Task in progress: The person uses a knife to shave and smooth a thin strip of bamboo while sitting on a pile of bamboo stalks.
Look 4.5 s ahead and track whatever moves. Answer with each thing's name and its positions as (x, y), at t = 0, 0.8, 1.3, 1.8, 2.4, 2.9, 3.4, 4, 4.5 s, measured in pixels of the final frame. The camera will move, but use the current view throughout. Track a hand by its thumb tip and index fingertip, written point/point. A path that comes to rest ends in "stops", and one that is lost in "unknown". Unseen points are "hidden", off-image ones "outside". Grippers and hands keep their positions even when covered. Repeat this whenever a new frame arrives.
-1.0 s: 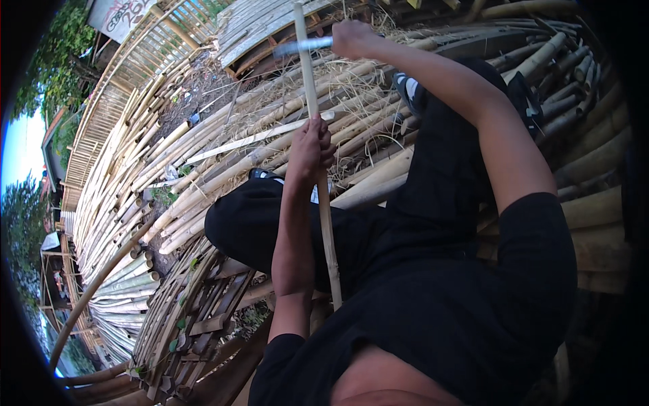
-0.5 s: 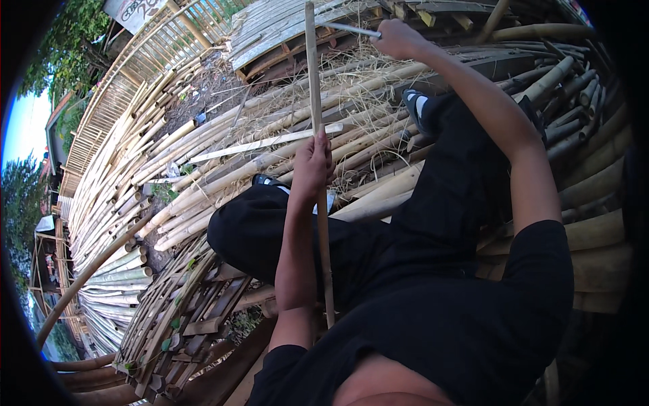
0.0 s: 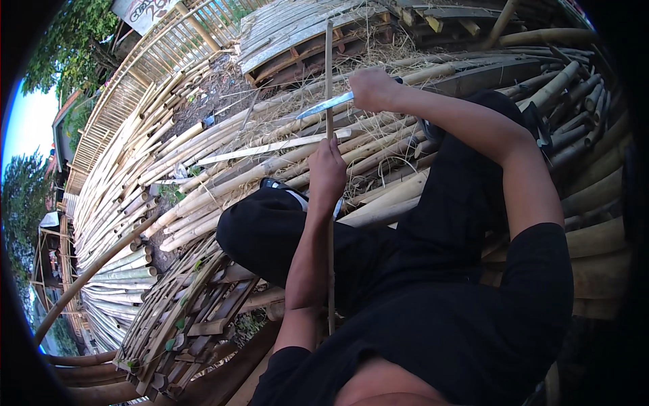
thin bamboo strip: (331, 175) (328, 178) (316, 184) (327, 178) (327, 173) (316, 183) (323, 171) (324, 178) (332, 169)
knife with dark handle: (345, 97) (339, 115) (396, 26) (341, 69) (337, 95) (400, 32) (332, 91) (391, 28) (345, 48)
left hand: (333, 138)/(333, 151) (331, 144)/(331, 156) (320, 152)/(323, 169) (329, 147)/(333, 165) (329, 144)/(332, 163) (326, 158)/(329, 175) (324, 147)/(329, 165) (328, 159)/(332, 178) (333, 149)/(339, 168)
right hand: (362, 92)/(362, 89) (354, 114)/(357, 110) (398, 36)/(404, 37) (361, 72)/(364, 71) (354, 96)/(357, 93) (401, 40)/(407, 42) (351, 95)/(355, 92) (395, 39)/(399, 38) (326, 50)/(335, 69)

